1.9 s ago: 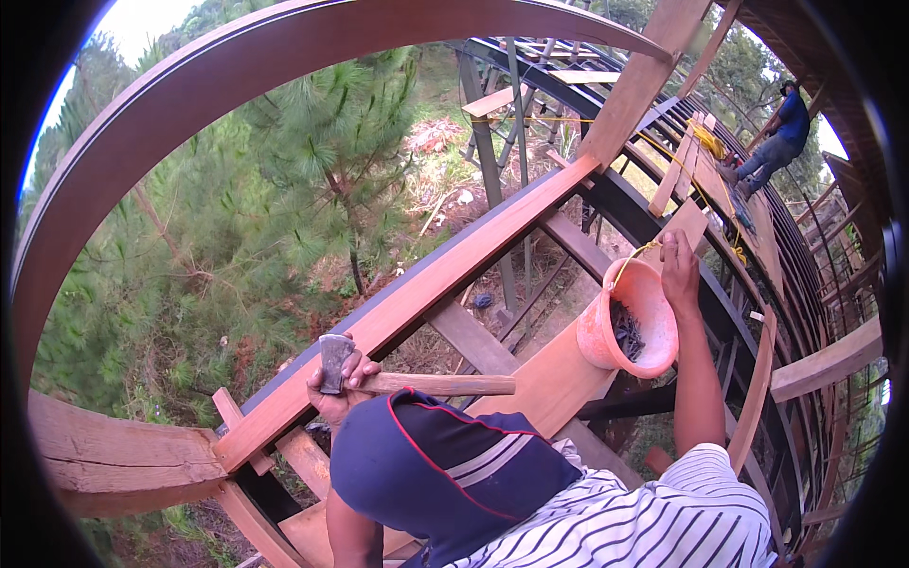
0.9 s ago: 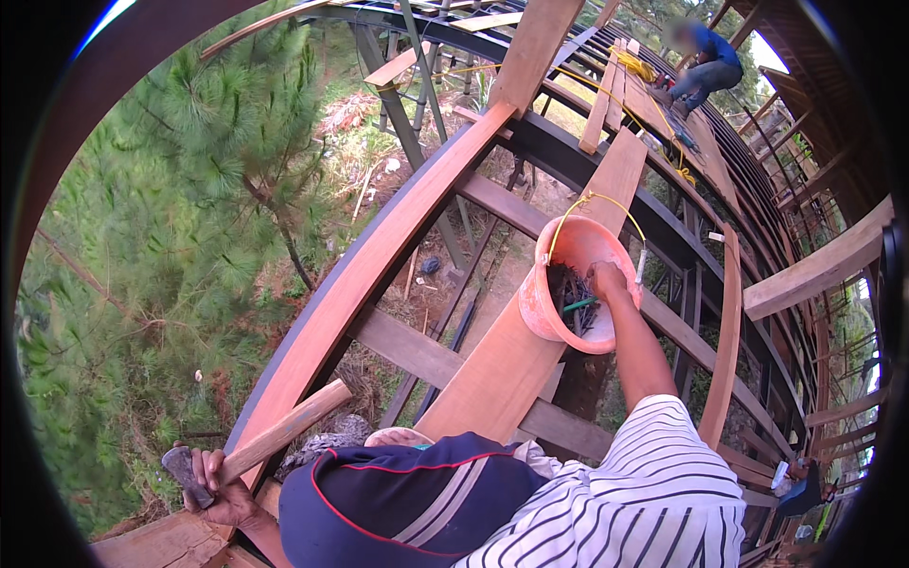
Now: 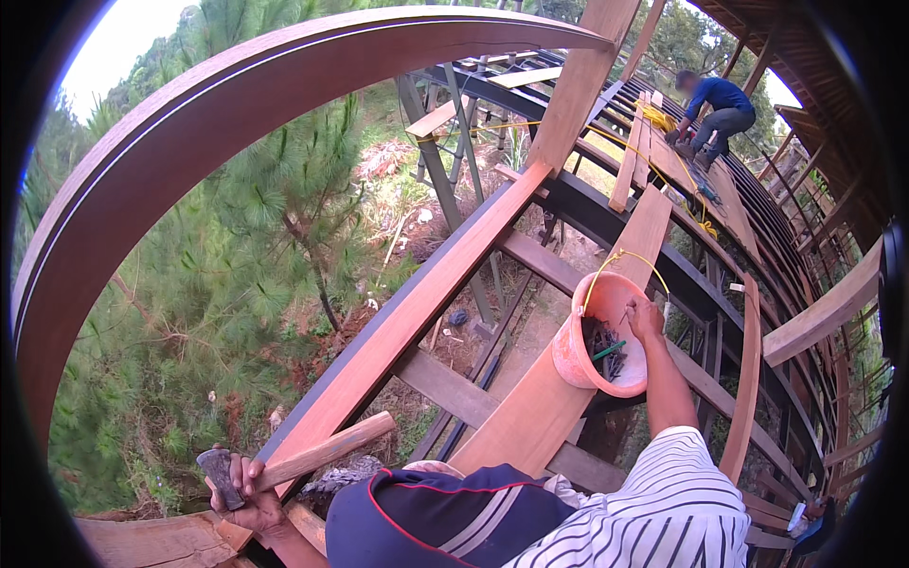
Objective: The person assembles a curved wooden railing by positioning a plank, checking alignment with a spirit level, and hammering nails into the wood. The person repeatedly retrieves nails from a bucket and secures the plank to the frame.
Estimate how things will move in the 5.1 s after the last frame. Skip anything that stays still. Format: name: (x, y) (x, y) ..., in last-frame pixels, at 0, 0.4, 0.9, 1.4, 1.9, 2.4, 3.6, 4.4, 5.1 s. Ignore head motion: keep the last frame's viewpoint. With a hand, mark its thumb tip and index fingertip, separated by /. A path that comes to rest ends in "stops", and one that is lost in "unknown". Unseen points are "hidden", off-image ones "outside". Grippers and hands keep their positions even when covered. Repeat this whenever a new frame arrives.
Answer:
hatchet with wooden handle: (287, 467) (334, 474) (265, 508) (270, 542) (249, 557) (274, 542) (288, 551) outside outside
steel nail: (622, 319) (376, 361) hidden hidden hidden hidden hidden outside outside
left hand: (215, 488)/(215, 443) (272, 448)/(268, 418) (222, 510)/(215, 485) (266, 565)/(261, 556) outside outside/(211, 562) outside outside outside/(240, 563)
right hand: (630, 308)/(633, 307) (401, 350)/(391, 355) (296, 515)/(285, 500) (266, 554)/(266, 552) outside (274, 557)/(268, 545) (291, 565)/(280, 551) outside outside

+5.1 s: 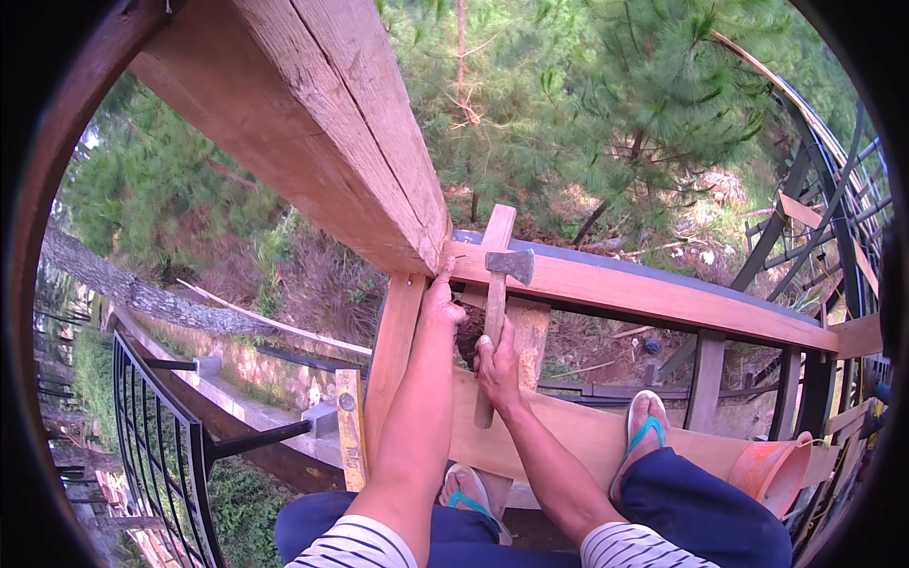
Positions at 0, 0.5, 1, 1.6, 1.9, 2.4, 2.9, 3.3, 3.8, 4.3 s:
hatchet with wooden handle: (496, 308) (489, 297) (505, 314) (504, 305) (533, 305) (474, 304) (525, 295) (506, 304) (518, 318) (542, 302)
left hand: (446, 253)/(453, 274) (444, 251)/(452, 262) (449, 249)/(453, 255) (455, 252)/(460, 262) (465, 247)/(466, 258) (451, 245)/(457, 256) (450, 249)/(458, 257) (433, 254)/(445, 259) (423, 281)/(448, 277) (414, 272)/(453, 276)
right hand: (483, 338)/(496, 312) (475, 323)/(490, 300) (499, 341)/(518, 305) (482, 325)/(489, 317) (496, 325)/(503, 317) (464, 321)/(475, 313) (496, 309)/(507, 301) (483, 322)/(491, 320) (499, 340)/(511, 327) (508, 316)/(519, 309)

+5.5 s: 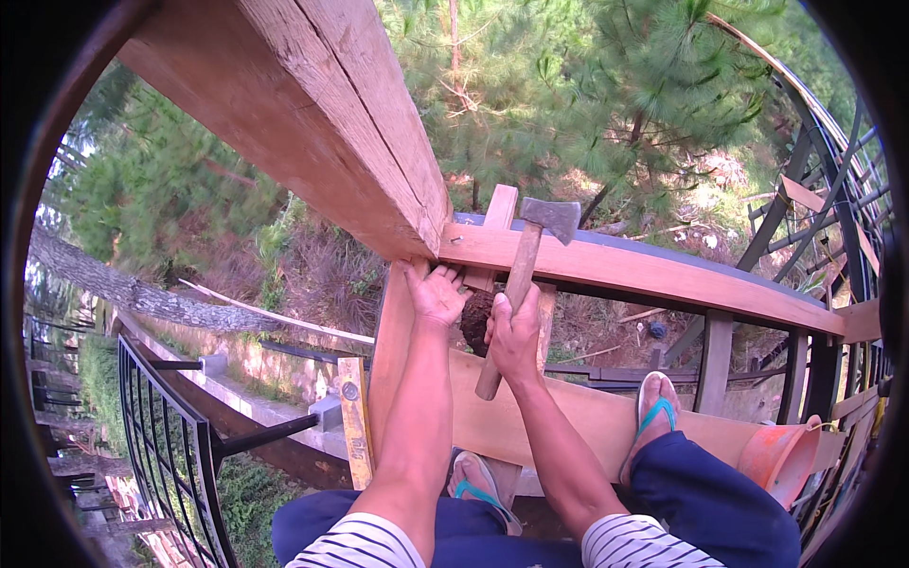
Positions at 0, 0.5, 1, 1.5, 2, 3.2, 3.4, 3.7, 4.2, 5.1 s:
hatchet with wooden handle: (521, 274) (571, 273) (474, 293) (493, 282) (568, 277) (564, 279) (466, 294) (504, 298) (484, 301) (452, 299)
left hand: (394, 261)/(451, 257) (416, 244)/(460, 252) (410, 247)/(463, 251) (398, 250)/(455, 254) (403, 244)/(462, 249) (405, 244)/(456, 256) (406, 245)/(454, 256) (382, 231)/(371, 262) (397, 451)/(333, 412) (397, 452)/(341, 419)
right hand: (499, 295)/(507, 290) (538, 281)/(546, 280) (470, 311)/(484, 303) (476, 299)/(486, 290) (500, 293)/(512, 282) (511, 291)/(528, 279) (475, 303)/(490, 294) (473, 311)/(480, 310) (466, 309)/(482, 299) (440, 309)/(447, 307)

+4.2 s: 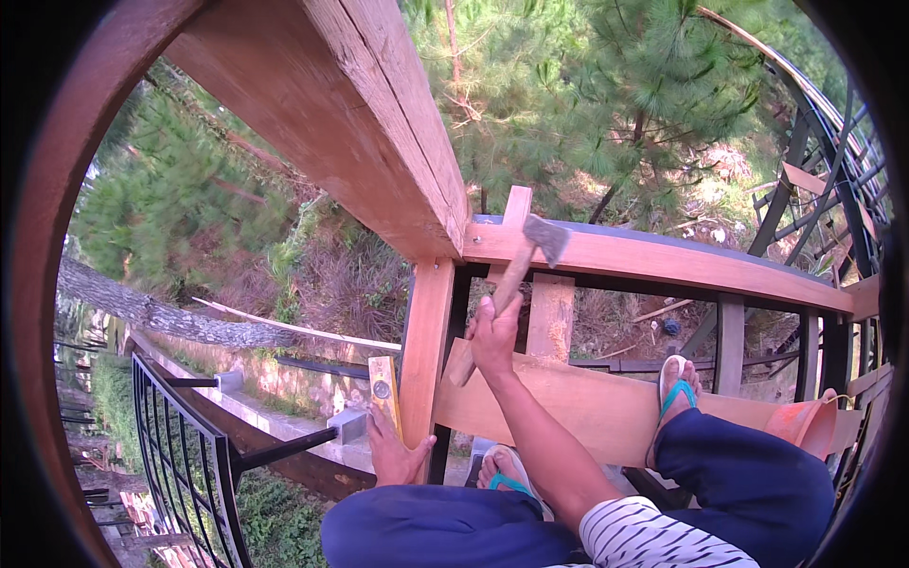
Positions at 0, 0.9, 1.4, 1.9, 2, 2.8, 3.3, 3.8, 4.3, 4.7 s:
hatchet with wooden handle: (508, 285) (478, 288) (484, 270) (547, 255) (579, 271) (564, 271) (472, 269) (475, 272) (664, 189) (708, 286)
right hand: (493, 293)/(506, 285) (468, 297)/(474, 296) (474, 279)/(478, 279) (520, 260)/(519, 265) (507, 263)/(509, 268) (499, 265)/(501, 266) (463, 280)/(469, 285) (462, 285)/(467, 290) (656, 205)/(670, 211) (722, 312)/(720, 308)

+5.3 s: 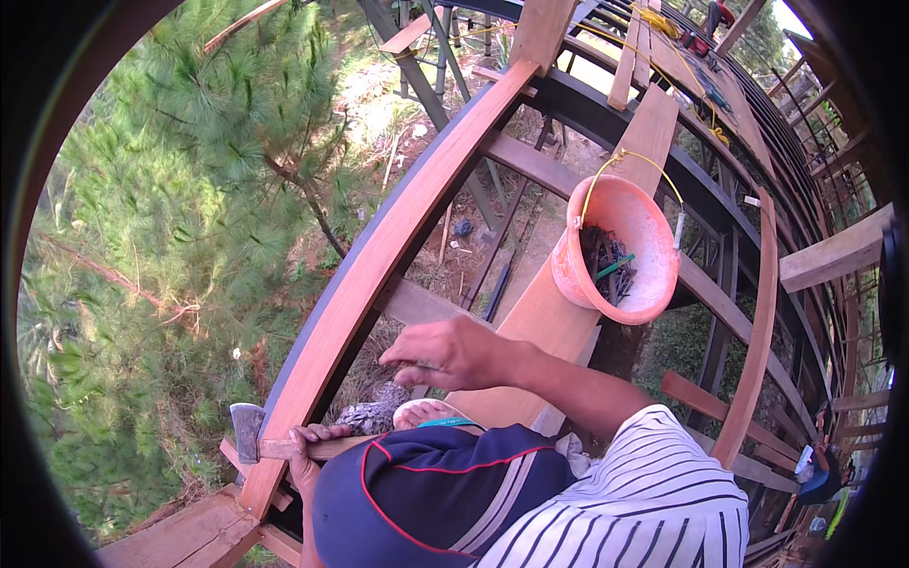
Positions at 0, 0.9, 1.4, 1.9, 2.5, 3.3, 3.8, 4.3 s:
hatchet with wooden handle: (294, 450) (258, 465) (268, 510) (270, 518) (252, 520) outside (279, 540) (307, 561)
steel nail: hidden hidden hidden hidden (375, 387) (293, 533) (282, 554) (279, 557)
left hand: (285, 434)/(307, 444) (248, 445)/(265, 456) (261, 495)/(273, 502) (262, 504)/(277, 508) (244, 516)/(255, 506) outside (284, 564)/(284, 563) (279, 559)/(283, 559)
right hand: (406, 373)/(398, 352) (632, 253)/(635, 251) (605, 271)/(608, 268) (605, 290)/(609, 287) (363, 392)/(360, 383) outside/(312, 564) (309, 548)/(292, 533) (320, 562)/(300, 549)

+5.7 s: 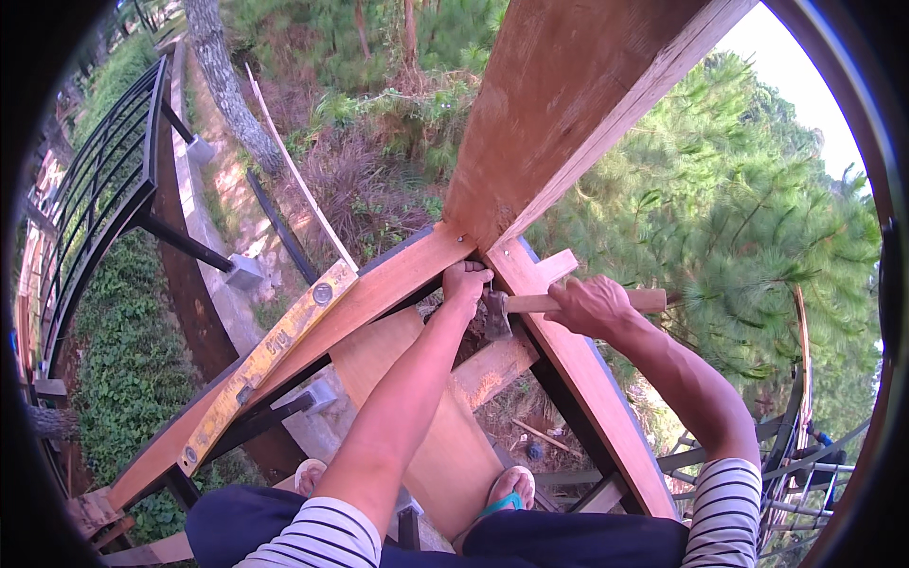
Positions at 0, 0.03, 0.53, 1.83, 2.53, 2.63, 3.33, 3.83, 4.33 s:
hatchet with wooden handle: (551, 302) (555, 293) (584, 362) (539, 350) (534, 350) (532, 397) (528, 393) (531, 360) (534, 356)
steel nail: (480, 266) (481, 261) (489, 282) stops
left hand: (493, 270)/(488, 268) (493, 267)/(487, 265) (491, 294)/(491, 284) (389, 358)/(379, 339) (390, 357)/(376, 337) (392, 357)/(376, 337) (392, 354)/(377, 334) (382, 357)/(375, 335) (384, 354)/(375, 332)
right hand: (549, 324)/(563, 304) (549, 312)/(564, 294) (589, 376)/(602, 360) (546, 362)/(553, 338) (538, 363)/(554, 341) (539, 398)/(547, 369) (537, 405)/(548, 374) (531, 365)/(548, 341) (539, 371)/(554, 348)

